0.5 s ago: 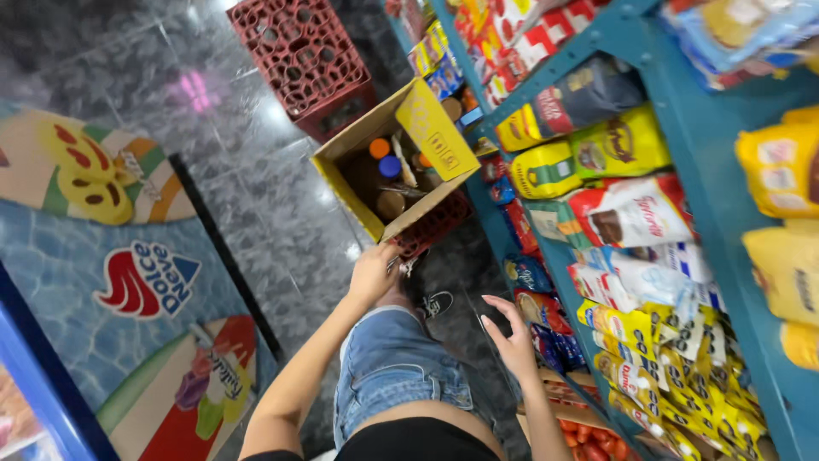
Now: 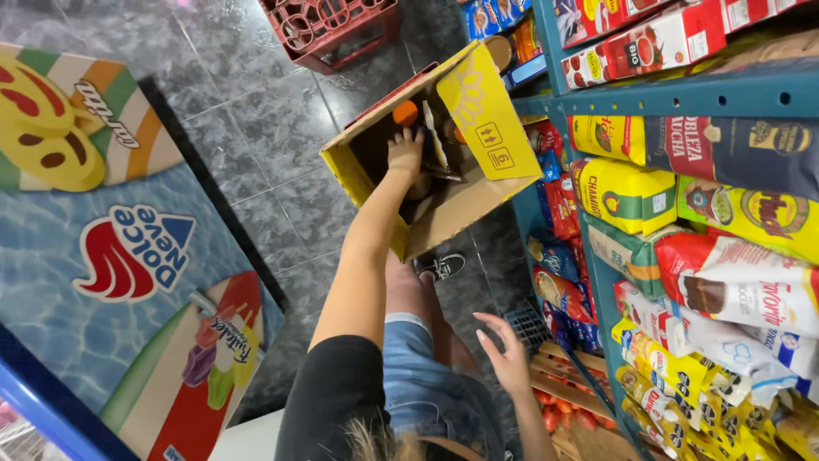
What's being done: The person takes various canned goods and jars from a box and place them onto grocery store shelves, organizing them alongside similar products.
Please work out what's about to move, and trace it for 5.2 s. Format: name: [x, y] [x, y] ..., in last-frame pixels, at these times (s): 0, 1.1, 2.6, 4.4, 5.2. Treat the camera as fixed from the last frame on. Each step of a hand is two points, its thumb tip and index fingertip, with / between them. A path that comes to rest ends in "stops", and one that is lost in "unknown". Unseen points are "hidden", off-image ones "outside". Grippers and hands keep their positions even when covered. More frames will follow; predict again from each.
blue-lidded brown jar: hidden [485, 215] [532, 321] outside outside
orange-lidded small jar: [406, 115] [406, 115] [466, 161] outside outside
left hand: [418, 152]/[426, 128] [491, 209]/[495, 168] [439, 220]/[461, 212] outside outside
right hand: [482, 340]/[477, 323] [456, 245]/[492, 203] [493, 331]/[548, 302] outside outside

